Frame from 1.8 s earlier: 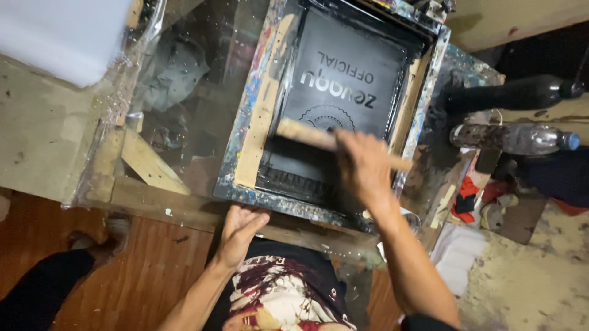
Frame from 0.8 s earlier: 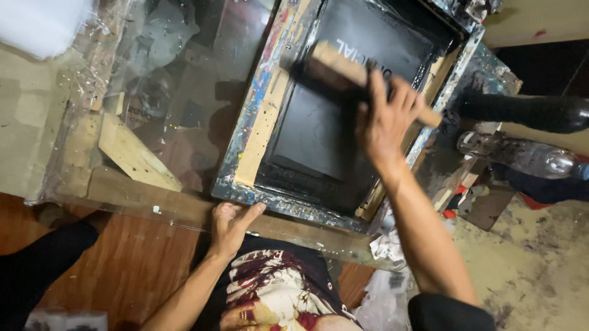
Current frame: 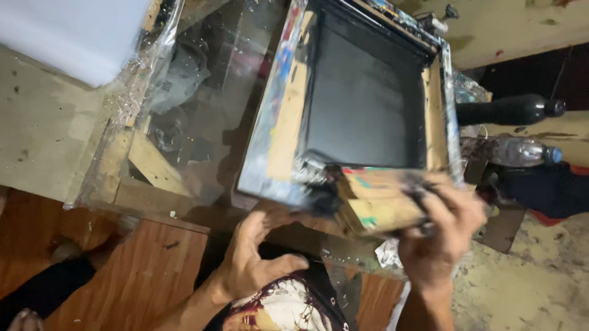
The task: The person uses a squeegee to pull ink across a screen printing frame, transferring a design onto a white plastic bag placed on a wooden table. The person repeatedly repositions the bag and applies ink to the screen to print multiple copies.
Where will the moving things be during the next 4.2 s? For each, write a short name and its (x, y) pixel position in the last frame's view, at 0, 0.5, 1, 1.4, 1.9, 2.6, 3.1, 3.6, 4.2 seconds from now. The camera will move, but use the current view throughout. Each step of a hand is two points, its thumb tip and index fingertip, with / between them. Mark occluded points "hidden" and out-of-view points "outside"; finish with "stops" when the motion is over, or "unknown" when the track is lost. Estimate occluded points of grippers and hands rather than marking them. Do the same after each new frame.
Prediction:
wooden squeegee: (391, 200) (569, 98) (565, 75) outside (482, 164) (346, 185) (373, 57) (334, 173) (378, 71)
screen printing frame: (354, 106) (408, 104) (406, 99) (403, 109) (375, 119) (342, 119) (335, 119) stops
clear plastic bag: hidden (323, 158) (323, 158) (320, 161) (173, 129) (53, 255) hidden hidden hidden
left hand: (305, 264)/(296, 211) (268, 183)/(249, 160) (270, 185)/(270, 177) (260, 185)/(255, 167) (113, 204)/(55, 203) (269, 234)/(255, 217) (261, 226)/(251, 207) (258, 211)/(252, 206) (257, 209)/(260, 214)
right hand: (410, 198)/(427, 186) (576, 138)/(581, 152) (579, 142)/(585, 143) (576, 147)/outside (513, 197)/(547, 180) (352, 195)/(345, 171) (372, 82)/(372, 47) (330, 188)/(330, 161) (360, 91)/(371, 57)

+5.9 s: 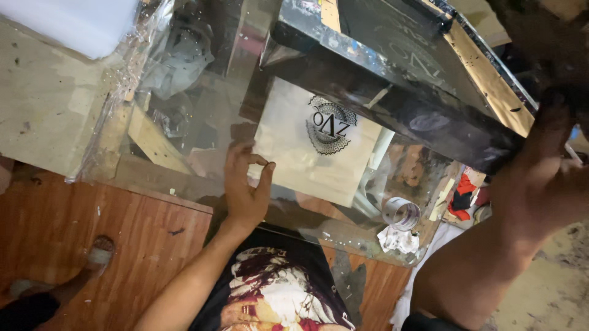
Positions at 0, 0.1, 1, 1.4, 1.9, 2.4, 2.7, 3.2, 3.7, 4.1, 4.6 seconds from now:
wooden squeegee: (548, 51) (543, 55) (496, 99) (367, 160) (339, 175) (376, 33) (359, 119) (381, 32) (338, 151) (333, 158) (361, 65)
screen printing frame: (405, 74) (402, 74) (371, 84) (352, 99) (345, 100) (341, 101) (342, 101) (338, 98) (343, 106) (341, 102) (341, 101)
clear plastic bag: (320, 138) (322, 138) (163, 115) (137, 99) (137, 99) (137, 99) (137, 99) hidden hidden hidden hidden
left hand: (269, 163)/(265, 161) (272, 164)/(261, 153) (60, 149)/(31, 133) (273, 224)/(263, 194) (276, 224)/(260, 202) (273, 217)/(253, 207) (271, 206)/(252, 203) (268, 201)/(253, 197) (265, 210)/(257, 196) (265, 193)/(260, 192) (265, 193)/(267, 200)

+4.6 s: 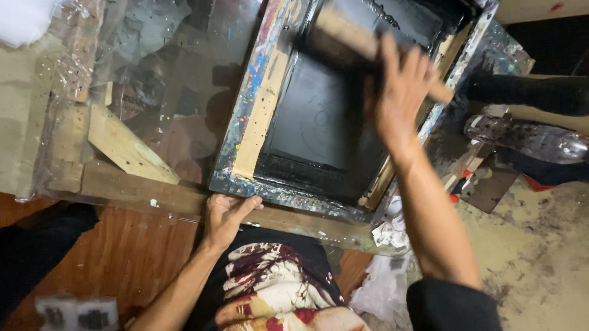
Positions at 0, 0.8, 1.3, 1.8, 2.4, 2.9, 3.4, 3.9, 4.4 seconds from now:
wooden squeegee: (380, 53) (470, 224) hidden hidden outside (398, 206) (415, 8) (354, 139) (337, 165)
screen printing frame: (350, 94) (414, 122) hidden hidden (441, 107) (383, 111) (349, 83) (352, 92) (349, 86)
clear plastic bag: (329, 134) (329, 134) (329, 134) (329, 134) (218, 129) (106, 177) (106, 177) hidden hidden
left hand: (259, 199)/(261, 206) (310, 313)/(314, 233) (254, 174)/(234, 149) (265, 181)/(263, 170) (99, 164)/(81, 160) (297, 265)/(288, 223) (270, 217)/(249, 216) (266, 213)/(254, 200) (262, 191)/(259, 189)
right hand: (367, 78)/(387, 38) (493, 247)/(531, 247) unknown

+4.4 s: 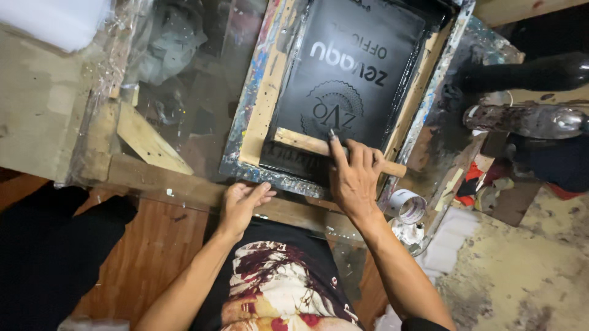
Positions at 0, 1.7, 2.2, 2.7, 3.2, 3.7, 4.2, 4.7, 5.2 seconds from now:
wooden squeegee: (337, 153) (582, 74) outside outside (422, 153) (347, 177) (384, 20) (337, 152) (354, 104)
screen printing frame: (345, 85) (411, 78) (414, 70) (414, 69) (370, 94) (353, 92) (346, 95) (346, 87) (348, 93)
clear plastic bag: (327, 172) (327, 172) (327, 172) (281, 139) (157, 123) (157, 123) hidden hidden hidden
left hand: (269, 185)/(266, 186) (264, 174)/(245, 142) (261, 165)/(262, 154) (194, 154)/(187, 149) (204, 205)/(182, 191) (274, 214)/(259, 190) (270, 208)/(259, 188) (265, 189)/(254, 180) (265, 193)/(255, 185)
right hand: (334, 165)/(334, 138) outside/(570, 91) outside/(567, 145) outside/(576, 143) (455, 180)/(485, 173) (355, 189)/(348, 162) (384, 47)/(390, 2) (338, 169)/(331, 138) (351, 125)/(353, 90)

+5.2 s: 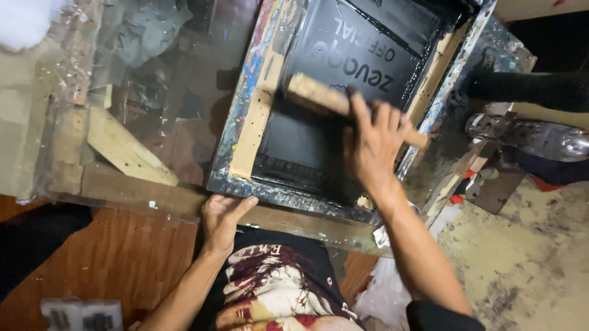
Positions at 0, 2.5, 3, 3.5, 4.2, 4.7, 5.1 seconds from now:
wooden squeegee: (354, 109) hidden hidden (534, 158) (417, 14) (366, 91) (337, 169)
screen printing frame: (348, 92) hidden hidden (399, 114) (345, 77) (346, 89) (344, 89)
clear plastic bag: hidden (314, 175) (164, 120) outside hidden hidden hidden
left hand: (255, 199)/(244, 189) (221, 174)/(215, 166) (75, 197)/(31, 193) (303, 256)/(288, 195) (257, 207)/(243, 206) (251, 205)/(241, 189) (255, 190)/(246, 179)

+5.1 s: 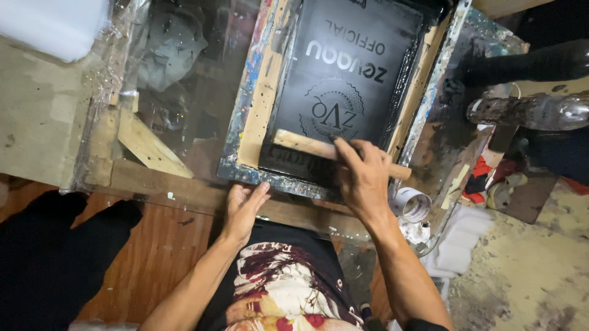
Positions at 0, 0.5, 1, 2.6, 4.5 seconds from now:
wooden squeegee: (339, 154) (333, 149) (373, 24) outside outside
screen printing frame: (342, 87) (342, 83) (343, 89) (428, 33) (404, 24)
left hand: (265, 186)/(257, 179) (268, 184)/(257, 181) (267, 190)/(267, 190) (270, 158)/(264, 155) (249, 44)/(255, 44)
right hand: (343, 169)/(336, 142) (333, 161)/(328, 132) (365, 49)/(373, 2) outside outside

